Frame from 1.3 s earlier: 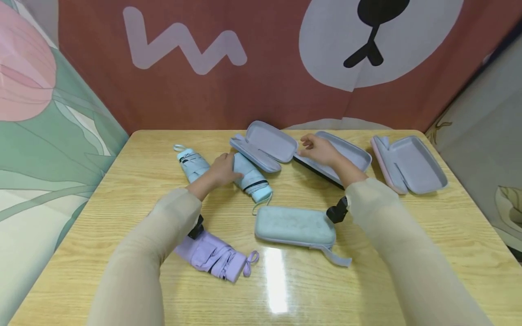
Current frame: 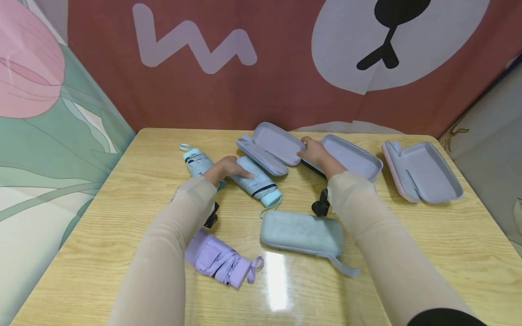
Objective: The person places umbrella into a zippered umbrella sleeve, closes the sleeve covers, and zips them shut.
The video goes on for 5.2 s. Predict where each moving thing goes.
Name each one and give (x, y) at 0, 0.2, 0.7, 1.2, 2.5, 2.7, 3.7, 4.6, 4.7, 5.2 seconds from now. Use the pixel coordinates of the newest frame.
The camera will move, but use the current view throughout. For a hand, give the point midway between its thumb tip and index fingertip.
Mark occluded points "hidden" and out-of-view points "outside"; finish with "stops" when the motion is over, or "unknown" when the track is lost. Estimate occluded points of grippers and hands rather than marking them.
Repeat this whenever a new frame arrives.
light blue flat folded umbrella: (257, 181) (257, 182) (256, 183) (252, 183) (252, 160) (249, 157) (252, 168) (256, 171) stops
blue zippered case: (271, 149) (270, 149) (267, 149) (267, 150) (272, 152) (271, 153) (265, 159) stops
left hand: (247, 166) (247, 166) (243, 165) (240, 166) (231, 145) (228, 144) (232, 153) (236, 153) stops

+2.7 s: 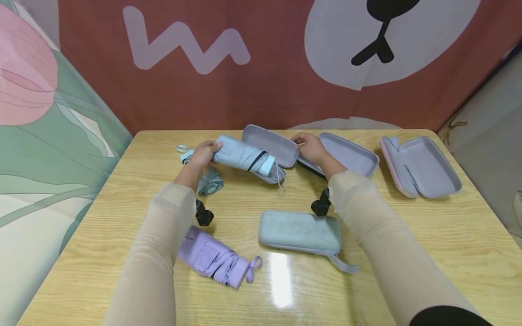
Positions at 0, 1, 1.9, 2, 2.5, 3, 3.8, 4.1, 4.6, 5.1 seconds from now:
light blue flat folded umbrella: (244, 157) (248, 168) (253, 171) stops
blue zippered case: (267, 152) (261, 158) (260, 158) (260, 158) (260, 159) (261, 159) (260, 158) (260, 158) stops
left hand: (224, 144) (228, 153) (233, 153) (234, 153) (237, 155) (242, 156) (284, 177) (286, 180) (281, 178) (274, 178)
right hand: (296, 144) (291, 141) (291, 140) (290, 140) (291, 138) (291, 138) (291, 140) (291, 140) (289, 140) (284, 145)

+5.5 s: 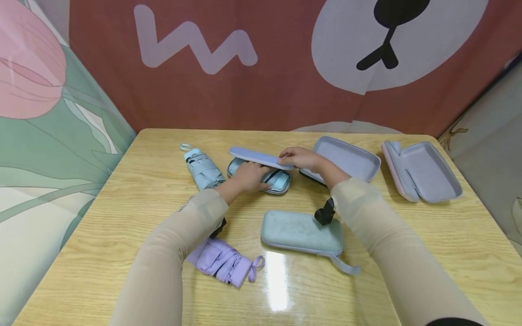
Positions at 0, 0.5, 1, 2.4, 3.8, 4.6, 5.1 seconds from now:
blue zippered case: (260, 168) (259, 170) (260, 172) (263, 178) stops
left hand: (275, 177) (261, 178) (246, 176) (255, 168) stops
right hand: (280, 158) (277, 167) (276, 174) (280, 167) (277, 166) (281, 168) (290, 168)

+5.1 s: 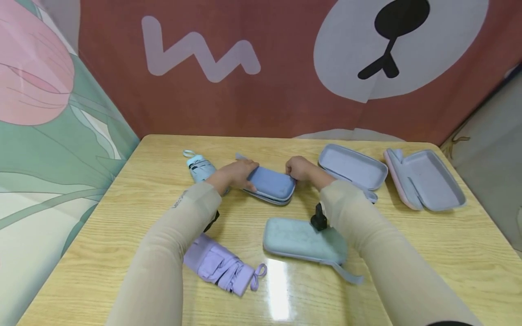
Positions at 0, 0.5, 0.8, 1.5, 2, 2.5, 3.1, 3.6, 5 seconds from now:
blue zippered case: (264, 183) (260, 178) (260, 177) (260, 173) (259, 173) (262, 175) (266, 176) (269, 177) (271, 175)
left hand: (260, 176) (256, 172) (257, 172) (259, 172) (259, 171) (262, 175) (266, 175) (269, 178) (280, 185)
right hand: (292, 174) (299, 179) (298, 181) (294, 185) (295, 181) (296, 176) (291, 176) (291, 178) (292, 182)

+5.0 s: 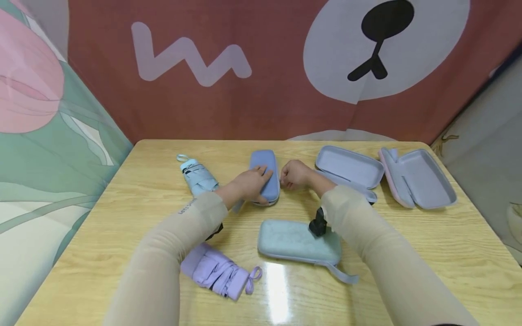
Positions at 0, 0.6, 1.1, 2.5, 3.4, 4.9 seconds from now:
blue zippered case: (264, 177) (261, 175) (260, 177) (260, 183) (253, 198) (238, 209)
left hand: (273, 187) (277, 184) (276, 184) (255, 182) (251, 202) (235, 215)
right hand: (285, 184) (288, 190) (294, 186) (299, 189) (290, 205) (274, 217)

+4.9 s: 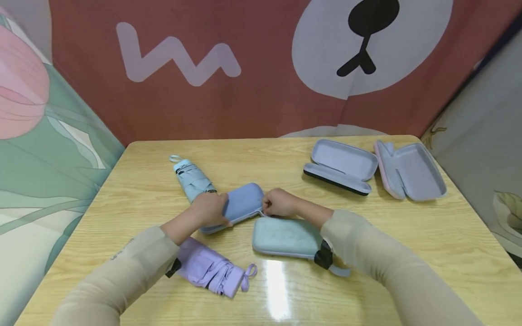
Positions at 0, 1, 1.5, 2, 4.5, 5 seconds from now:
small light blue rolled umbrella: (195, 182) (195, 182) (195, 182) (195, 182) (211, 172) (224, 167)
black zippered case with gray lining: (341, 168) (341, 168) (341, 167) (341, 167) (309, 166) (299, 165)
left hand: (229, 214) (206, 183) (201, 183) (203, 181) (208, 173) (220, 170)
right hand: (268, 214) (305, 170) (336, 152) (348, 151) (343, 155) (334, 150)

